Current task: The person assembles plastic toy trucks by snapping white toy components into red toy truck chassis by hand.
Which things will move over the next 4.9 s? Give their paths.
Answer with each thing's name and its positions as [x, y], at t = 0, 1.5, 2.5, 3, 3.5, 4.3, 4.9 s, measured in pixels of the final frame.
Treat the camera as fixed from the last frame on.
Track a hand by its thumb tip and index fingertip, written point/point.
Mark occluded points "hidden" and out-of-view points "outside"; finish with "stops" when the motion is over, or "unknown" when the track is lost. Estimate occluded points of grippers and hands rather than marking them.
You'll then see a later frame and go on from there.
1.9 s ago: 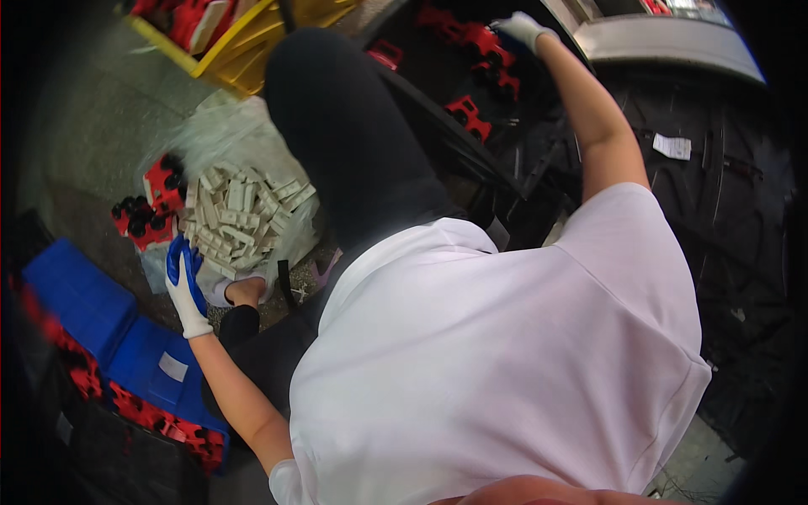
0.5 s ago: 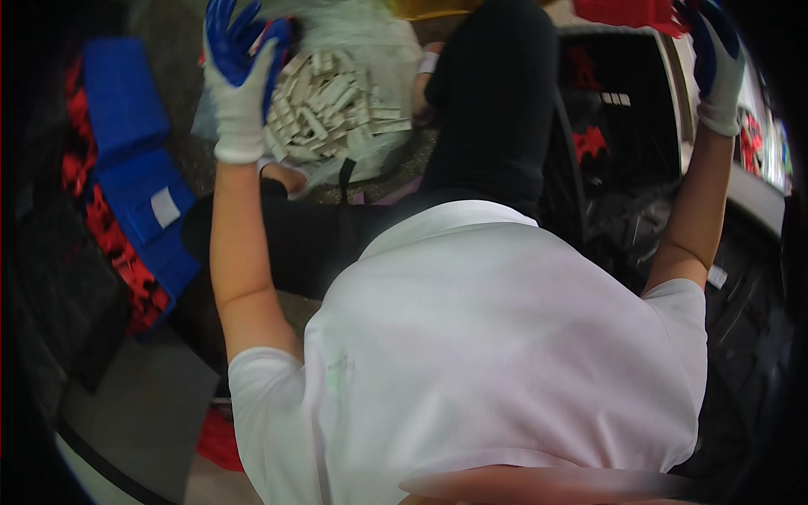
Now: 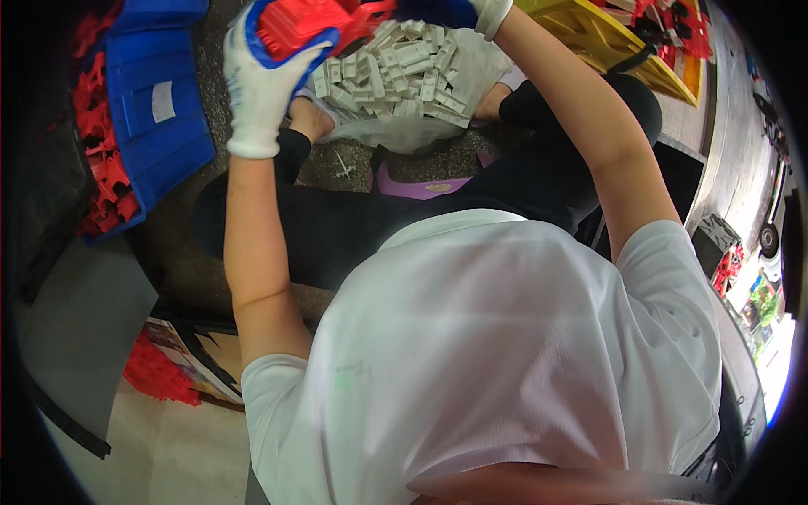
red toy truck chassis: [316, 23] [453, 60] [454, 83] [437, 80] [427, 71] [324, 1] outside
white plastic toy component: hidden [493, 13] [472, 33] [444, 51] [441, 62] [364, 1] outside
left hand: [319, 29]/outside [432, 81]/[426, 29] [437, 93]/[430, 48] [424, 108]/[430, 37] [436, 116]/[439, 39] [345, 20]/outside [384, 54]/[382, 37]
right hand: outside [518, 53]/[505, 24] [496, 78]/[490, 41] [481, 97]/[478, 55] [478, 105]/[479, 55] outside [613, 219]/[612, 215]

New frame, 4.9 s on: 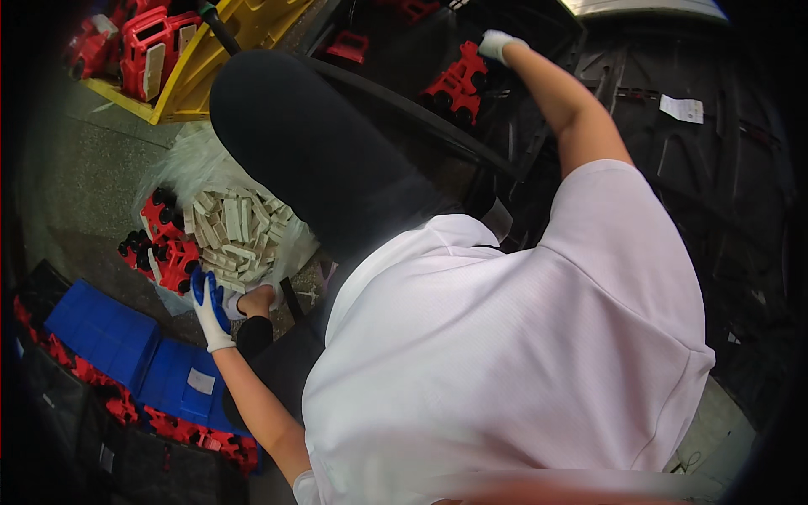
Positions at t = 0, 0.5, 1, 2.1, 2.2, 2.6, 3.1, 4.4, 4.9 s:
red toy truck chassis: hidden [456, 64] [207, 361] [179, 331] [199, 343] [199, 351] [192, 349] [190, 317] [201, 318]
white plastic toy component: hidden hidden hidden hidden [133, 294] [128, 341] [101, 324] [169, 325] [169, 309]
left hand: [207, 279]/[199, 267] [209, 281]/[199, 269] [172, 321]/[160, 289] [180, 365]/[163, 347] [185, 367]/[162, 335] [189, 381]/[152, 336] [185, 373]/[151, 339] [201, 314]/[157, 320] [208, 331]/[165, 318]
right hand: [478, 51]/[475, 49] [473, 59]/[465, 49] [193, 315]/[152, 323] [161, 282]/[166, 281] [125, 300]/[134, 300] [133, 355]/[135, 341] [100, 335]/[105, 320] [177, 323]/[154, 309] [181, 302]/[153, 292]

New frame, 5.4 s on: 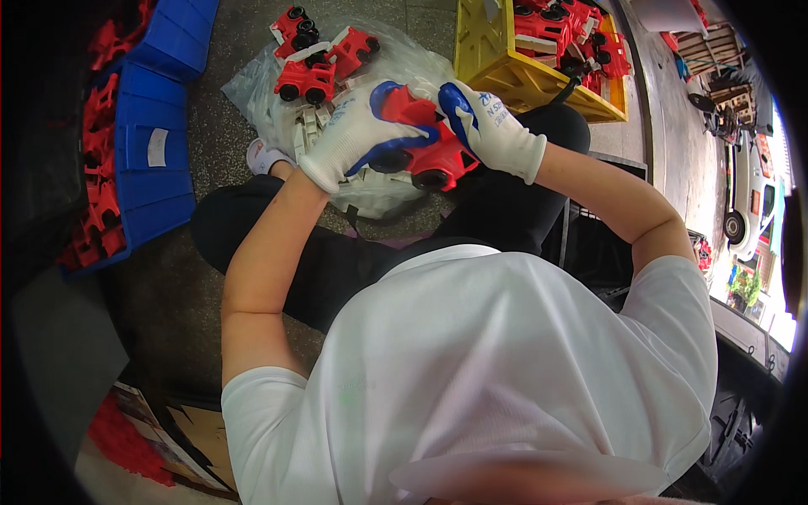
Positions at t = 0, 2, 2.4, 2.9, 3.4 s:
red toy truck chassis: [424, 139] [483, 169] [490, 171] [458, 119] [443, 116]
white plastic toy component: [427, 93] [480, 129] [491, 128] [463, 123] [447, 116]
left hand: [426, 135]/[400, 91] [474, 165]/[468, 127] [486, 162]/[483, 134] [464, 146]/[480, 86] [454, 145]/[459, 86]
right hand: [452, 113]/[449, 81] [504, 143]/[496, 120] [513, 144]/[512, 124] [480, 157]/[483, 104] [471, 135]/[466, 97]

